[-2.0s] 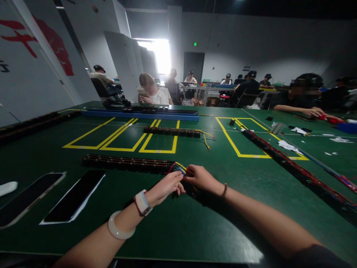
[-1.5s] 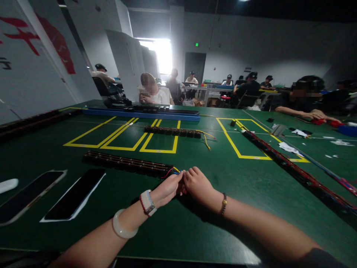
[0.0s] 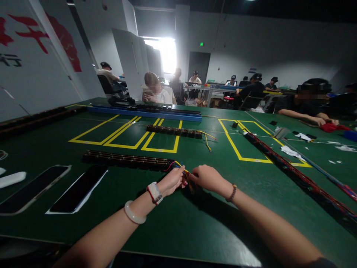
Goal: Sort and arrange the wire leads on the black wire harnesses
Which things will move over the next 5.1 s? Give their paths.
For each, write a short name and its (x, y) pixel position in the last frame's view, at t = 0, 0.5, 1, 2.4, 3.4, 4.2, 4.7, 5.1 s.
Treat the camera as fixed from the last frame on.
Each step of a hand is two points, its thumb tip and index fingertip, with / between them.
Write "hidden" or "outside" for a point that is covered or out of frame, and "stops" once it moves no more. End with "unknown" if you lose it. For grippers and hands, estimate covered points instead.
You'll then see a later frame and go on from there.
left hand: (186, 166)/(186, 174) (187, 172)/(187, 179) (187, 169)/(187, 176) (187, 175)/(186, 178) (184, 178)/(176, 182) (186, 178)/(192, 171) (183, 174)/(182, 178) (184, 175)/(184, 175)
right hand: (190, 174)/(196, 181) (194, 161)/(199, 164) (190, 181)/(183, 181) (190, 165)/(191, 162) (194, 164)/(195, 165) (194, 165)/(195, 166) (188, 172)/(192, 171) (183, 178)/(189, 177)

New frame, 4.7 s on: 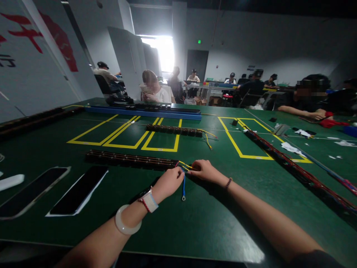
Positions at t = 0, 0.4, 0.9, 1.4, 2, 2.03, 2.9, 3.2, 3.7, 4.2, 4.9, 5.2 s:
left hand: (185, 172)/(183, 177) (185, 174)/(185, 173) (188, 167)/(189, 175) (188, 167)/(186, 178) (188, 170)/(192, 179) (188, 170)/(191, 179) (186, 170)/(192, 175) (187, 169)/(189, 173) (184, 169)/(189, 177) (186, 177)/(190, 178) (187, 171)/(185, 180) (183, 175)/(179, 182)
right hand: (189, 171)/(194, 170) (185, 177)/(191, 176) (188, 175)/(188, 174) (187, 181)/(186, 176) (192, 183)/(196, 186) (192, 183)/(196, 186) (196, 164)/(195, 161) (191, 179)/(185, 178) (186, 173)/(182, 171) (162, 162)/(165, 163) (196, 166)/(197, 166) (196, 163)/(196, 164)

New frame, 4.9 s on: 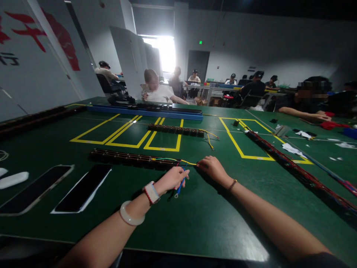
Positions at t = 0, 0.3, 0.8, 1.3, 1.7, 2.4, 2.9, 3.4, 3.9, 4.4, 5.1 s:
left hand: (189, 171)/(188, 179) (186, 174)/(181, 182) (178, 162)/(175, 161) (189, 174)/(193, 166) (188, 171)/(185, 175) (189, 174)/(190, 176) (192, 168)/(192, 178) (189, 168)/(190, 177) (190, 168)/(190, 178) (191, 171)/(194, 178) (190, 169)/(192, 174)
right hand: (198, 166)/(199, 166) (198, 163)/(198, 164) (197, 164)/(198, 165) (196, 165)/(198, 165) (197, 165)/(196, 165) (189, 175)/(193, 175) (190, 179)/(188, 176) (191, 176)/(194, 177) (193, 184)/(200, 189) (199, 162)/(203, 165) (194, 179)/(187, 179)

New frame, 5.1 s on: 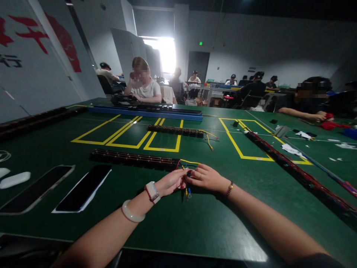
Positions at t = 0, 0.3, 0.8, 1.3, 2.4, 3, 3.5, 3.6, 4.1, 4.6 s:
left hand: (189, 169)/(191, 174) (189, 169)/(191, 176) (188, 176)/(191, 179) (188, 179)/(191, 180) (187, 173)/(182, 179) (182, 164)/(178, 162) (187, 169)/(188, 158) (190, 174)/(193, 163) (187, 173)/(185, 177) (191, 174)/(190, 176)
right hand: (194, 180)/(186, 179) (193, 181)/(187, 180) (169, 160)/(169, 159) (162, 162)/(165, 161) (199, 163)/(197, 163) (199, 165)/(197, 165) (198, 165)/(197, 165) (198, 165)/(197, 165) (197, 164)/(195, 164) (187, 176)/(195, 174)

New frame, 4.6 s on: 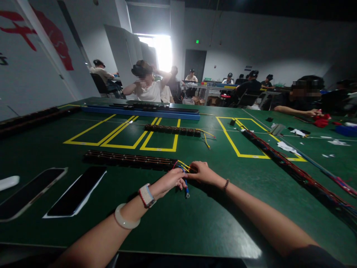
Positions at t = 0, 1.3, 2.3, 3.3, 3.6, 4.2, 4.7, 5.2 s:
right hand: (184, 175)/(192, 173) (186, 179)/(187, 177) (199, 162)/(205, 167) (192, 180)/(186, 181) (179, 162)/(177, 161) (159, 165)/(161, 165) (189, 166)/(189, 163) (192, 167)/(195, 169)

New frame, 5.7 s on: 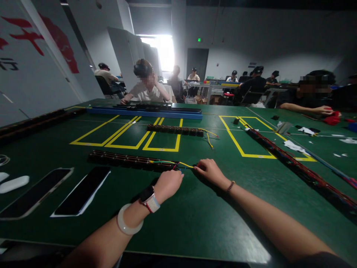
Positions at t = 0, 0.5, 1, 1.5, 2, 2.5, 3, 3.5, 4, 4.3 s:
left hand: (185, 176)/(181, 182) (177, 163)/(175, 163) (185, 168)/(186, 159) (190, 173)/(191, 172) (186, 171)/(184, 180) (189, 174)/(189, 178) (190, 167)/(190, 177) (188, 169)/(188, 178) (189, 170)/(192, 179) (189, 169)/(191, 178)
right hand: (195, 168)/(199, 170) (195, 168)/(199, 170) (195, 168)/(199, 170) (195, 168)/(197, 169) (192, 172)/(194, 172) (187, 177)/(192, 177) (189, 177)/(188, 175) (188, 177)/(193, 179) (191, 189)/(192, 185) (192, 182)/(198, 186)

